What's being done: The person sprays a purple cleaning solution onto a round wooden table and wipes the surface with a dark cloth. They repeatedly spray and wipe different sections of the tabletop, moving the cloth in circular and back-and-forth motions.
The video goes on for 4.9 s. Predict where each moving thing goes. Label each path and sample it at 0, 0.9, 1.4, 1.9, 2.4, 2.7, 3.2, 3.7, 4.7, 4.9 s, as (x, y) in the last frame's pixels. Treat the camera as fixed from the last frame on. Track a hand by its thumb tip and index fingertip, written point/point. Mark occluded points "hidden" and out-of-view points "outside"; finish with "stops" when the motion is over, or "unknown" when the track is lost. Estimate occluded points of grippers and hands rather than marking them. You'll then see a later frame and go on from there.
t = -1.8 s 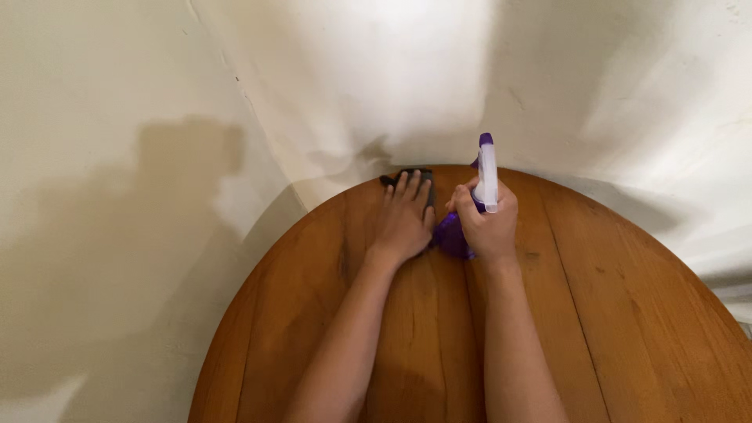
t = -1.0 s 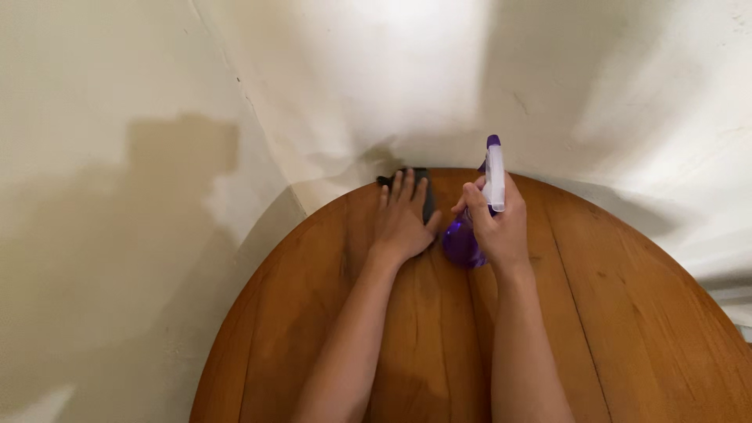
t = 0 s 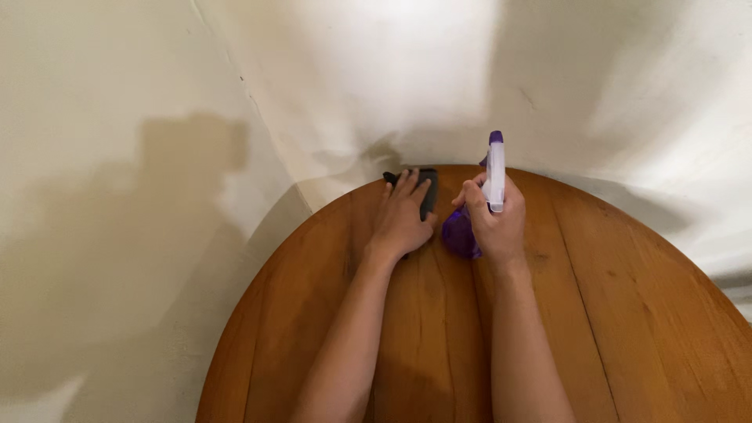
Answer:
purple spray bottle with white trigger head: (478, 208) (480, 218) (466, 243) (464, 256) (484, 201) (490, 203) (491, 203) (488, 204) (475, 208) (473, 208)
dark gray cloth with yellow underside: (411, 197) (399, 200) (390, 175) (395, 176) (406, 167) (411, 193) (409, 194) (403, 195) (397, 199) (393, 191)
left hand: (434, 218)/(425, 180) (398, 187)/(398, 167) (366, 167)/(377, 137) (372, 168)/(384, 134) (414, 182)/(414, 139) (435, 210)/(428, 179) (437, 205)/(423, 174) (432, 205)/(413, 174) (429, 208)/(409, 177) (427, 194)/(405, 165)
right hand: (467, 183)/(469, 187) (468, 182)/(483, 176) (446, 215)/(435, 195) (440, 220)/(429, 220) (476, 167)/(486, 146) (481, 170)/(486, 151) (483, 171)/(482, 153) (480, 173)/(478, 156) (465, 179)/(463, 162) (463, 180)/(461, 161)

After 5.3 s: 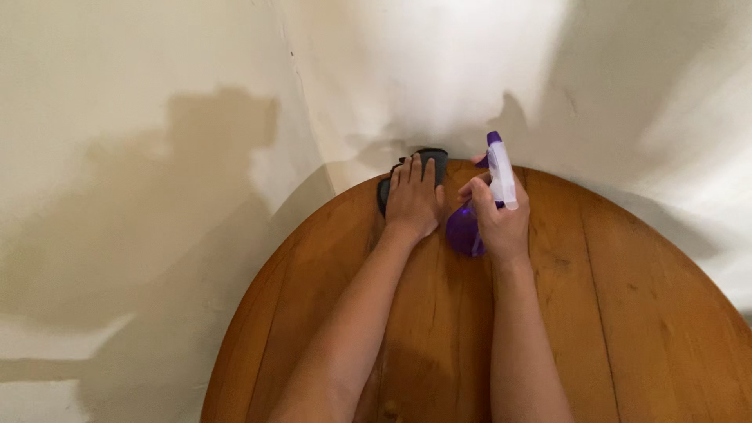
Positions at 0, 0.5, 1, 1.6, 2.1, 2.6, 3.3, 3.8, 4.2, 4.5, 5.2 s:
purple spray bottle with white trigger head: (482, 207) (479, 206) (479, 209) (480, 211) (481, 208) (480, 210) (479, 204) (469, 204) (465, 202) (464, 203) (447, 209)
dark gray cloth with yellow underside: (414, 181) (411, 186) (408, 187) (402, 188) (399, 187) (397, 193) (384, 202) (377, 202) (391, 200) stops
left hand: (441, 186)/(426, 157) (438, 197)/(426, 166) (435, 197)/(423, 166) (431, 200)/(413, 167) (428, 197)/(410, 165) (425, 203)/(410, 171) (413, 214)/(402, 182) (406, 207)/(390, 177) (413, 218)/(412, 186) (417, 222)/(420, 194) (419, 203)/(408, 181)
right hand: (474, 181)/(473, 163) (472, 181)/(471, 162) (471, 183)/(468, 165) (473, 183)/(471, 164) (470, 183)/(469, 166) (469, 183)/(468, 165) (469, 180)/(466, 163) (459, 179)/(457, 163) (457, 178)/(454, 162) (455, 177)/(452, 161) (435, 187)/(433, 168)

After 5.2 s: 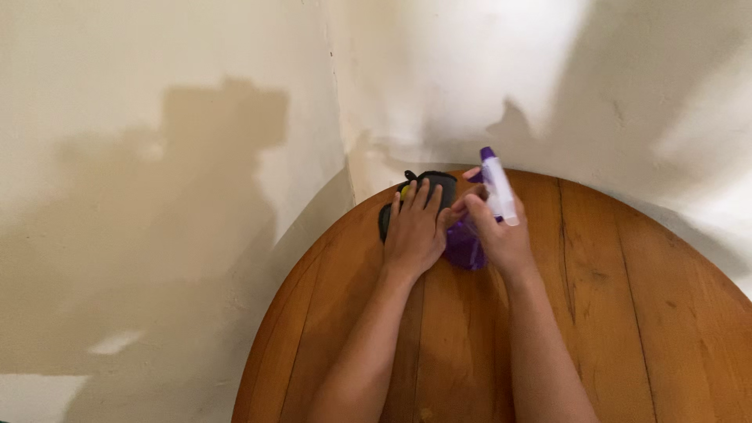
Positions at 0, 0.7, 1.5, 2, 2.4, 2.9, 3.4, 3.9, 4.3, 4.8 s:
purple spray bottle with white trigger head: (482, 220) (484, 223) (486, 231) (482, 228) (464, 238) (459, 263) (455, 264) (455, 264) (462, 245) (478, 213)
dark gray cloth with yellow underside: (419, 206) (409, 214) (395, 209) (399, 236) (388, 215) (372, 205) (372, 205) (372, 206) (373, 206) (379, 208)
left hand: (447, 209)/(435, 186) (439, 226)/(419, 195) (427, 218)/(406, 186) (422, 253)/(407, 220) (368, 218)/(385, 207) (338, 215)/(368, 197) (338, 215)/(366, 196) (338, 215)/(367, 198) (340, 216)/(368, 197) (348, 213)/(375, 199)
right hand: (470, 197)/(468, 176) (473, 199)/(470, 179) (478, 204)/(476, 183) (478, 200)/(476, 181) (452, 211)/(446, 195) (432, 246)/(423, 235) (428, 248)/(420, 238) (430, 248)/(420, 242) (440, 219)/(438, 204) (460, 200)/(498, 166)

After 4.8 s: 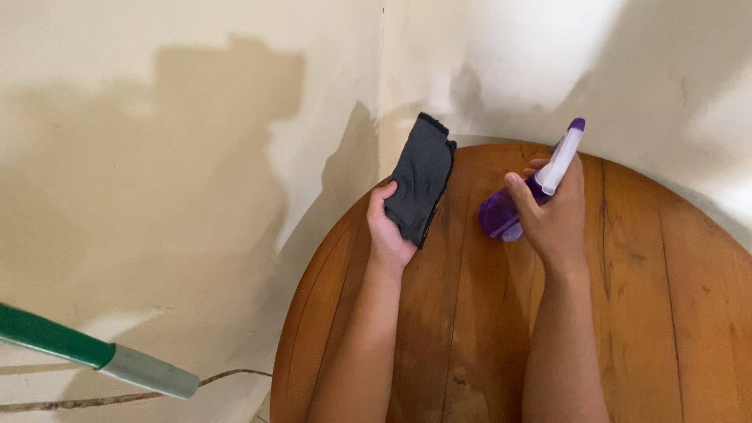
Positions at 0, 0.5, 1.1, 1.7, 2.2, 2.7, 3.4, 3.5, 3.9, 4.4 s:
dark gray cloth with yellow underside: (421, 180) (441, 184) (432, 190) (423, 187) (415, 192) (419, 197) (420, 190) (425, 178) (422, 187) (424, 179)
left hand: (390, 183)/(415, 171) (410, 184)/(426, 163) (402, 208)/(392, 180) (394, 215)/(375, 185) (396, 217)/(377, 188) (398, 214)/(380, 186) stops
right hand: (510, 177)/(552, 146) (457, 259)/(454, 244) (438, 215)/(442, 176) (411, 213)/(421, 177) (409, 220)/(411, 187) (409, 226)/(411, 192) (413, 216)/(415, 183) (414, 202)/(419, 170) (408, 213)/(415, 181) (412, 205)/(417, 173)

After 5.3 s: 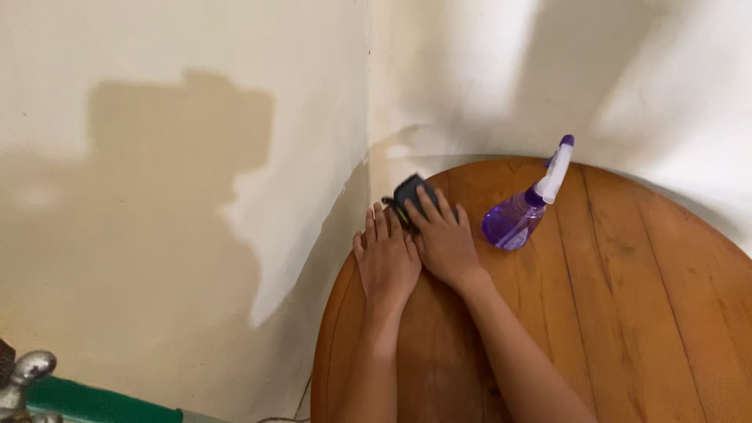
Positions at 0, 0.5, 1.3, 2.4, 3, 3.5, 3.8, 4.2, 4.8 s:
purple spray bottle with white trigger head: (528, 204) (528, 204) (528, 204) (528, 204) (527, 212) (538, 213) stops
dark gray cloth with yellow underside: (418, 204) (432, 194) (436, 195) (493, 282) (571, 272) (573, 254) (590, 214) (592, 197) (569, 207)
left hand: (407, 234)/(388, 208) (408, 236)/(387, 210) (410, 237)/(390, 209) (455, 264)/(450, 236) (538, 251)/(498, 206) (532, 252)/(511, 208) (543, 249)/(512, 205) stops
right hand: (415, 232)/(410, 200) (423, 223)/(423, 188) (427, 221)/(428, 189) (490, 318)/(487, 274) (554, 296)/(566, 262) (561, 281)/(567, 247) (570, 238)/(582, 205) (573, 224)/(584, 192) (550, 233)/(561, 200)

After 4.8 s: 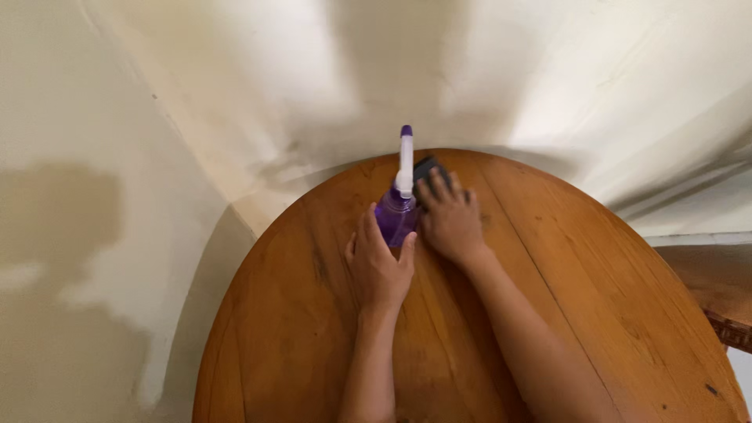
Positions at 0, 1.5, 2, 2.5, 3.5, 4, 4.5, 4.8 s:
purple spray bottle with white trigger head: (399, 200) (394, 202) (395, 202) (394, 199) (393, 198) (404, 199) (435, 228) (449, 229)
dark gray cloth with yellow underside: (432, 184) (421, 192) (442, 176) (452, 165) (451, 201) (457, 193) (483, 183) (482, 177)
left hand: (413, 234)/(370, 203) (410, 236)/(368, 205) (410, 235)/(370, 204) (409, 233)/(369, 203) (409, 232)/(367, 201) (424, 227)/(373, 189) (454, 212)/(427, 165) (467, 215)/(460, 183)
right hand: (424, 213)/(424, 181) (423, 225)/(411, 192) (442, 208)/(432, 175) (445, 189)/(442, 159) (455, 229)/(445, 196) (461, 216)/(451, 189) (496, 180)/(483, 167) (503, 171)/(480, 164)

